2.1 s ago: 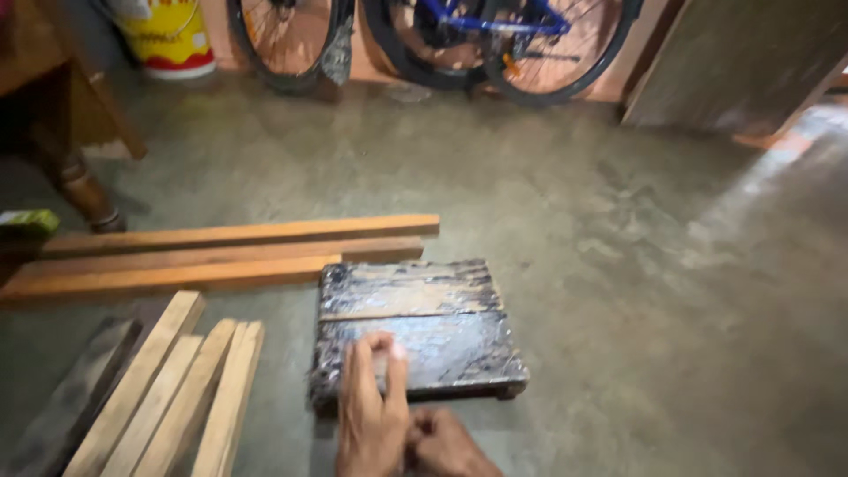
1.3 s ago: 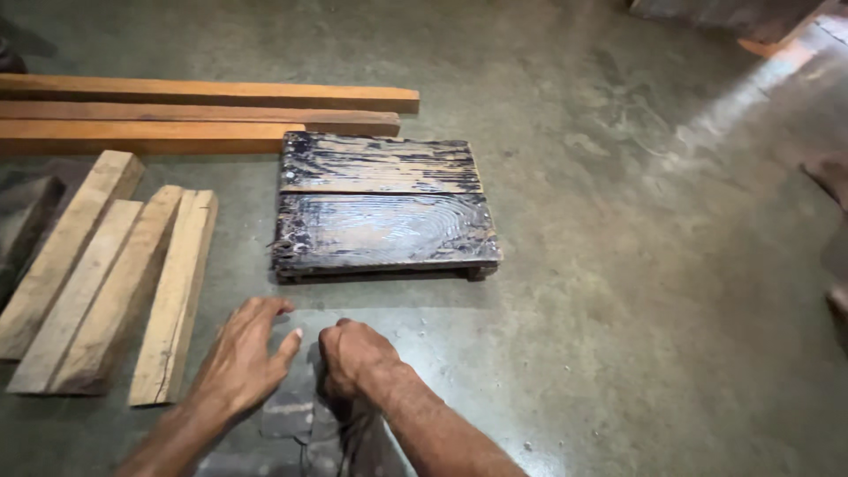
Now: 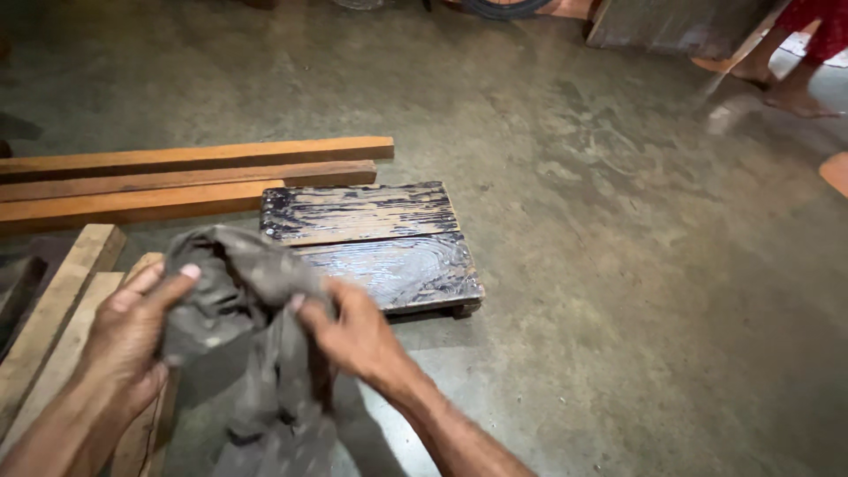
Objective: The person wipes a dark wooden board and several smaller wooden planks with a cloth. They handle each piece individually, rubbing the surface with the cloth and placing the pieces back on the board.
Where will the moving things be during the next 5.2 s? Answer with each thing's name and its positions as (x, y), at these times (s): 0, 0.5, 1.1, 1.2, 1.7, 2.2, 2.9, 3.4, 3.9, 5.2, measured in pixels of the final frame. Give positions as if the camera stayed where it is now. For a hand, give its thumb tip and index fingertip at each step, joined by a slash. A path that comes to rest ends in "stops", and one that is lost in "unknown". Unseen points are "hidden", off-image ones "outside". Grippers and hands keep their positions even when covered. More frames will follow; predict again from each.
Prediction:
worn dark wooden board: (367, 246) (367, 246) (367, 246) (367, 246) (353, 258) (320, 323) (326, 326) (315, 328) (334, 327) (320, 327)
gray polka-dot cloth: (258, 331) (301, 302) (396, 234) (407, 226) (400, 257) (345, 335) (310, 292) (296, 281) (293, 344) (324, 296)
left hand: (195, 280)/(199, 268) (262, 274)/(295, 279) (314, 339)/(321, 263) (312, 326)/(326, 258) (307, 333)/(337, 276) (261, 415)/(269, 335) (271, 363)/(243, 300) (260, 355)/(218, 307) (206, 317)/(201, 279) (242, 344)/(243, 296)
right hand: (292, 310)/(291, 290) (323, 267)/(311, 229) (366, 268)/(363, 237) (377, 260)/(375, 226) (361, 293)/(360, 262) (336, 360)/(315, 321) (290, 314)/(284, 280) (292, 277)/(295, 243) (260, 419)/(240, 379) (326, 280)/(331, 247)

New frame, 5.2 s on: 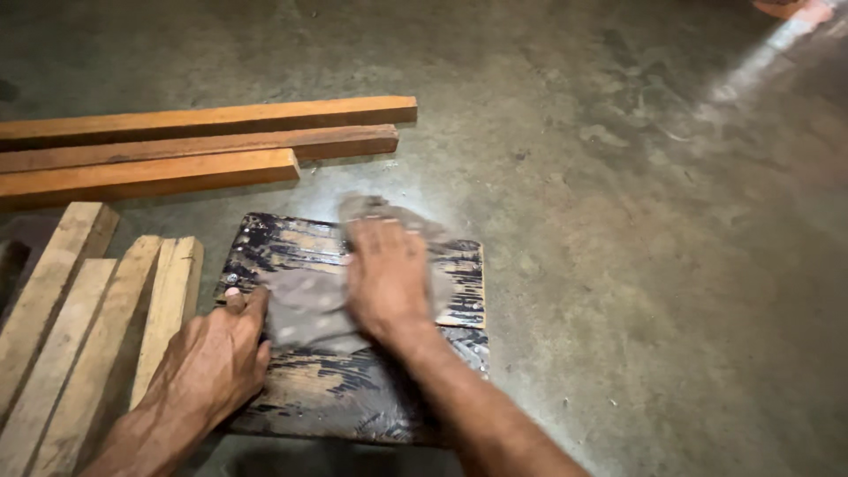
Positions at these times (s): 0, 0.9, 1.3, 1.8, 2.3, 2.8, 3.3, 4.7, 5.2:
gray polka-dot cloth: (351, 285) (421, 335) (292, 313) (324, 321) (408, 295) (338, 353) (387, 340) (399, 311) (354, 331)
left hand: (263, 343)/(260, 287) (269, 347)/(250, 291) (224, 333)/(229, 279) (213, 330)/(224, 281) (249, 327)/(237, 280) (246, 335)/(230, 273) (224, 337)/(227, 275) (350, 326)/(346, 261) (302, 381)/(281, 302)
right hand: (352, 266)/(356, 227) (406, 337)/(407, 288) (265, 352)/(257, 298) (305, 354)/(287, 310) (406, 261)/(411, 225) (308, 417)/(296, 364) (367, 392)/(354, 343) (372, 295)/(378, 250) (308, 386)/(307, 327)

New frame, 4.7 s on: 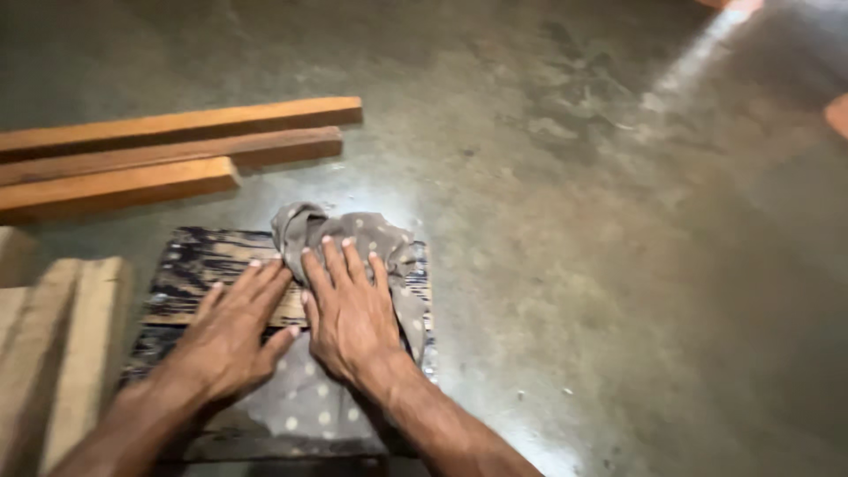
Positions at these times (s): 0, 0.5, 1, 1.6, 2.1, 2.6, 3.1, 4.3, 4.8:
worn dark wooden board: (284, 338) (284, 338) (284, 338) (284, 338) (284, 338) (284, 338) (289, 312) (314, 342) (332, 356)
gray polka-dot cloth: (338, 311) (289, 336) (277, 347) (356, 296) (335, 297) (338, 287) (351, 292) (445, 287) (456, 246)
left hand: (292, 331)/(285, 265) (242, 392)/(217, 312) (193, 358)/(205, 294) (284, 324)/(272, 258) (269, 327)/(260, 262) (278, 304)/(267, 246) (296, 289)/(284, 217) (306, 316)/(273, 256) (355, 325)/(320, 257)
right hand: (308, 298)/(312, 251) (241, 398)/(237, 336) (282, 402)/(240, 367) (331, 307)/(328, 260) (310, 327)/(298, 278) (304, 230)/(323, 210) (317, 212)/(347, 228) (411, 284)/(416, 220) (507, 286)/(506, 211)

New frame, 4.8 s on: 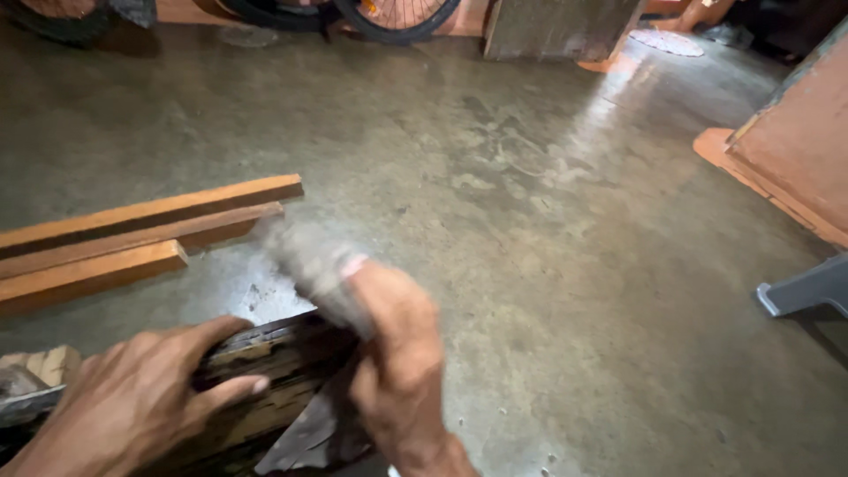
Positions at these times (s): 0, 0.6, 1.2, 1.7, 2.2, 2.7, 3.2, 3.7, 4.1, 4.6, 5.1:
worn dark wooden board: (225, 413) (288, 384) (215, 345) (178, 381) (220, 372) (244, 375) (244, 386) (243, 357) (255, 351) stops
gray polka-dot cloth: (325, 311) (390, 262) (266, 301) (208, 348) (246, 306) (228, 406) (221, 446) (287, 284) (251, 429) (231, 436) (205, 441)
short pale wooden plank: (56, 371) (56, 371) (56, 371) (56, 371) (56, 371) (56, 371) (56, 371) (56, 371) (56, 371) (56, 371) outside
left hand: (263, 386)/(235, 329) (323, 325)/(293, 306) (183, 274)/(167, 264) (100, 322)/(110, 341) (157, 294)/(172, 310) (162, 326)/(172, 332) (108, 439)/(98, 438) (172, 360)/(152, 324) (165, 387)/(151, 346) (108, 361)/(110, 360) outside
right hand: (377, 339)/(354, 282) (417, 272)/(419, 234) (278, 337)/(238, 311) (178, 416)/(164, 373) (243, 349)/(231, 318) (208, 469)/(188, 437) outside (267, 308)/(264, 279) outside/(220, 443) outside (162, 435)/(134, 416)

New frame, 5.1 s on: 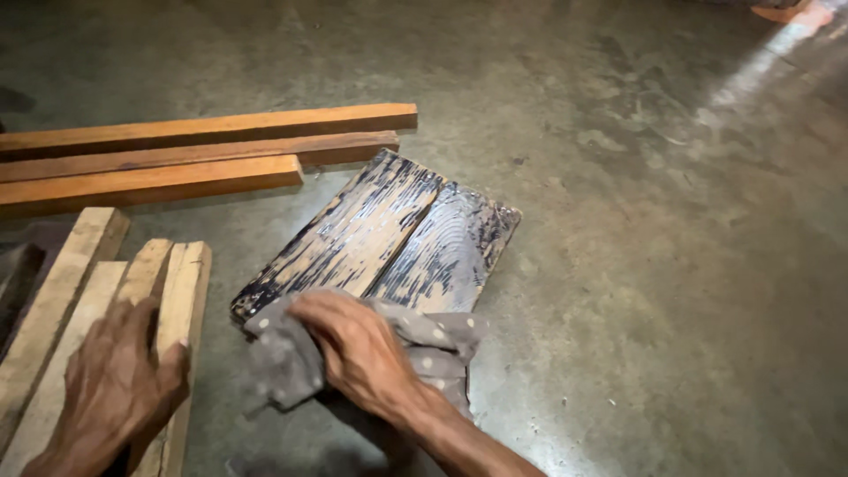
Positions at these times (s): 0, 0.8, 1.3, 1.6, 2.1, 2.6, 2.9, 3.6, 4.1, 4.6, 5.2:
gray polka-dot cloth: (351, 347) (364, 360) (361, 318) (364, 282) (363, 269) (391, 223) (374, 304) (363, 247) (370, 236) (351, 254) (333, 305)
short pale wooden plank: (175, 358) (194, 349) (315, 276) (353, 268) (343, 264) (335, 260) (347, 254) (341, 293) (367, 309) (358, 293) (362, 318)
left hand: (181, 344)/(150, 302) (209, 366)/(171, 344) (304, 314)/(283, 290) (341, 317)/(320, 283) (319, 335)/(305, 288) (320, 330)/(297, 284) (320, 323)/(305, 287) (305, 318)/(330, 315) (333, 331)/(362, 342) (324, 294)/(350, 296) (323, 327)/(348, 327)
right hand: (314, 332)/(293, 309) (294, 348)/(266, 338) (319, 310)/(303, 259) (384, 291)/(352, 254) (357, 304)/(306, 267) (378, 227)/(351, 187) (364, 329)/(329, 285) (370, 271)/(349, 247) (379, 263)/(355, 237) (372, 279)/(360, 252) (368, 325)/(334, 295)

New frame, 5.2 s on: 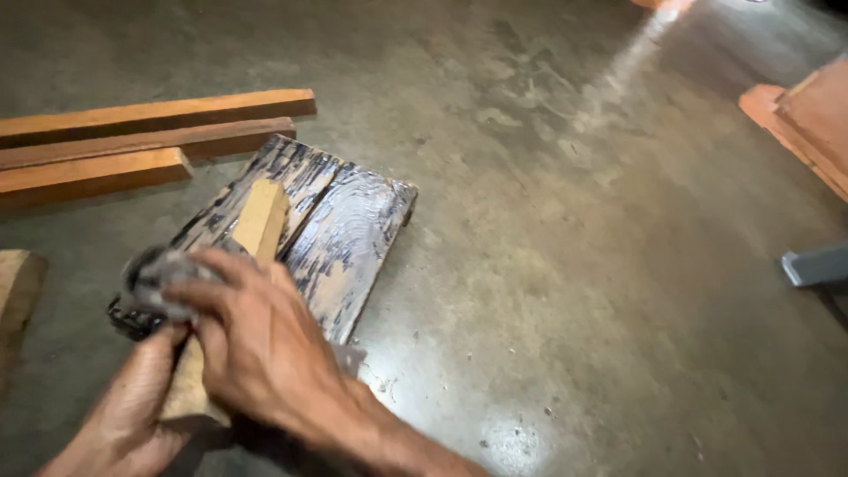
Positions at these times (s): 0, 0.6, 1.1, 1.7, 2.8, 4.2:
gray polka-dot cloth: (186, 289) (237, 170) (212, 288) (188, 302) (223, 272) (263, 280)
short pale wooden plank: (232, 302) (249, 311) (225, 306) (228, 300) (224, 318) (216, 283)
left hand: (198, 320)/(231, 317) (217, 332)/(246, 329) (194, 321)/(225, 312) (193, 317)/(235, 311) (196, 321)/(235, 323) (229, 300)/(220, 303)
right hand: (227, 305)/(187, 280) (263, 180)/(243, 150) (248, 329)/(211, 298) (226, 325)/(199, 307) (254, 318)/(238, 284) (281, 301)/(285, 274)

